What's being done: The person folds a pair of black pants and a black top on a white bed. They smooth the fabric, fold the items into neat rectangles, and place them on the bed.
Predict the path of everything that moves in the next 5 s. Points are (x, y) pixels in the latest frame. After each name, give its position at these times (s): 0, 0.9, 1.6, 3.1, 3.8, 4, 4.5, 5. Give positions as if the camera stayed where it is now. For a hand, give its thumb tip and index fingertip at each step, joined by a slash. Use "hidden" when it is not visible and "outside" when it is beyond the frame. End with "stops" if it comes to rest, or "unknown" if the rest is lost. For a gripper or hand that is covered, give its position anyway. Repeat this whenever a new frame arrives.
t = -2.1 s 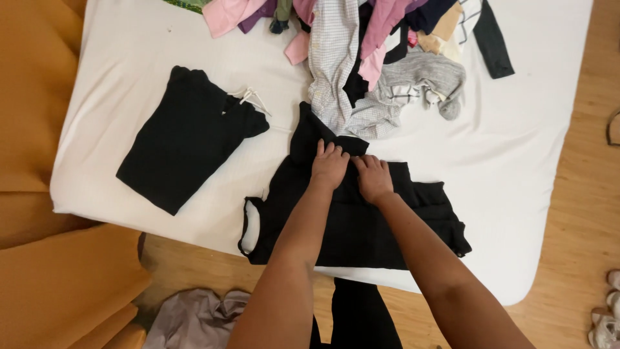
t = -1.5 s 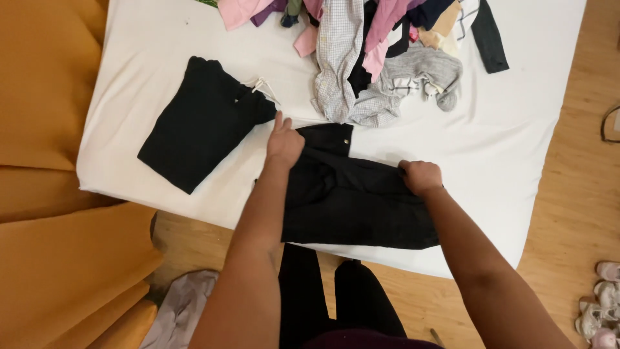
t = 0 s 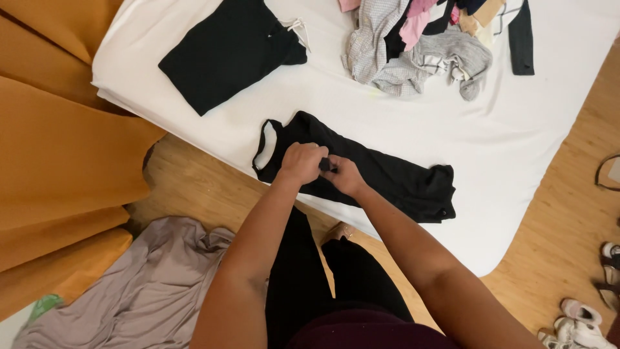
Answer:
black long-sleeved top: (356, 169) (355, 173) (363, 166) (370, 162) (386, 151) (385, 138) (385, 140) (375, 135)
left hand: (317, 164)/(321, 158) (325, 180)/(333, 167) (332, 184)/(343, 156) (330, 127)/(331, 110) (342, 110)/(333, 103) (333, 89)/(326, 81) (371, 125)/(365, 100) (336, 114)/(336, 104)
right hand: (324, 174)/(324, 166) (325, 202)/(324, 159) (422, 173)/(408, 165) (448, 167)/(452, 147) (471, 173)/(474, 178) (476, 161)/(481, 148) (396, 151)/(419, 133) (341, 140)/(353, 121)

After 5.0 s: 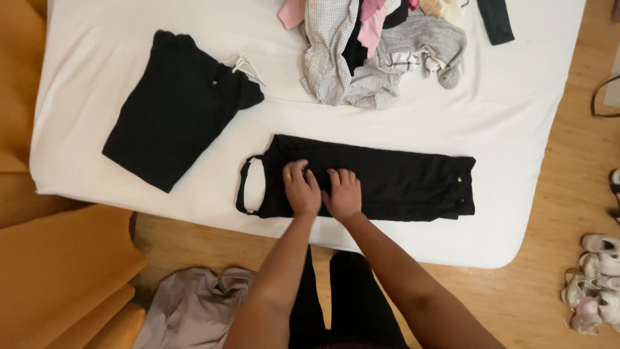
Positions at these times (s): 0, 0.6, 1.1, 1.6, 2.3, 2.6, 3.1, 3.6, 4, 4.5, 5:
black long-sleeved top: (358, 180) (361, 191) (372, 190) (372, 189) (374, 187) (374, 189) (371, 185) (363, 176) (334, 190) (323, 183) (325, 172)
left hand: (311, 170)/(307, 160) (346, 183)/(328, 183) (346, 189)/(335, 184) (351, 187)/(333, 177) (349, 186)/(319, 177) (374, 189)/(359, 165) (402, 195)/(389, 168) (417, 186)/(402, 168) (289, 166)/(325, 166) (305, 179)/(297, 157) (299, 172)/(285, 146)
right hand: (323, 191)/(330, 168) (333, 213)/(333, 207) (433, 185)/(422, 177) (463, 178)/(455, 173) (456, 199)/(495, 200) (414, 202)/(428, 178) (461, 189)/(487, 190) (463, 180)/(468, 165) (370, 195)/(370, 181) (328, 194)/(338, 171) (364, 174)/(390, 164)

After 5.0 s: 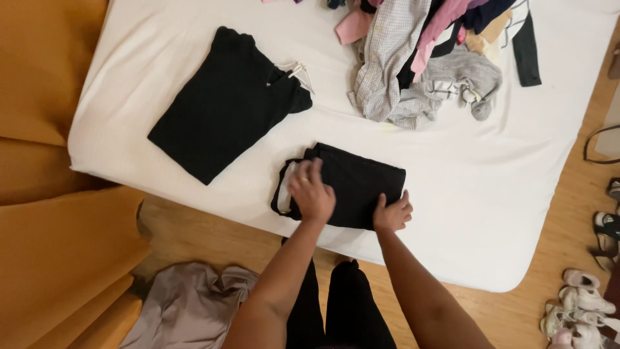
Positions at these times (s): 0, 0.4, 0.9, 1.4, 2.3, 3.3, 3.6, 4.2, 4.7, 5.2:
black long-sleeved top: (345, 188) (341, 185) (347, 187) (353, 189) (208, 160) (204, 129) (194, 120) (204, 121) (202, 124) (207, 123)
left hand: (323, 185)/(315, 160) (354, 163)/(332, 158) (353, 150)/(347, 146) (296, 163)/(316, 151) (156, 177)/(184, 170) (170, 168)/(164, 165) (198, 142)/(180, 116) (208, 154)/(166, 127) (203, 160)/(157, 140) (209, 161)/(160, 141)
right hand: (379, 194)/(404, 188) (376, 180)/(383, 171) (302, 228)/(303, 198) (432, 128)/(394, 128) (236, 132)/(227, 117) (173, 139)/(169, 109) (193, 120)/(189, 91) (196, 120)/(191, 89) (209, 104)/(204, 77) (215, 99)/(210, 69)

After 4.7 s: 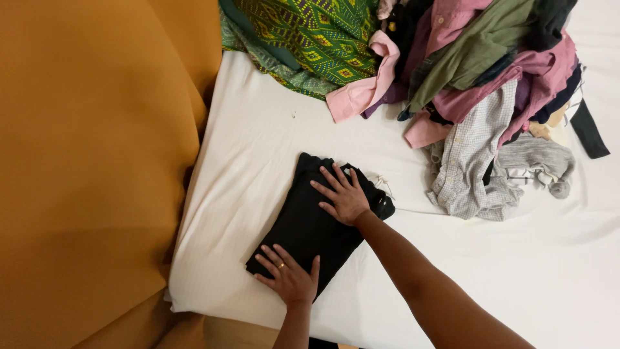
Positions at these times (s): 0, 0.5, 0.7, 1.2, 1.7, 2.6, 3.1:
left hand: (317, 257)/(274, 245) (320, 257)/(277, 245) (322, 257)/(278, 244) (321, 256)/(278, 244) (360, 236)/(343, 214) (354, 219)/(346, 195) (399, 170)/(401, 144)
right hand: (320, 204)/(312, 181) (327, 199)/(320, 174) (343, 174)/(340, 147) (462, 64)/(488, 29) (451, 85)/(474, 48) (356, 214)/(348, 190) (403, 157)/(401, 132)

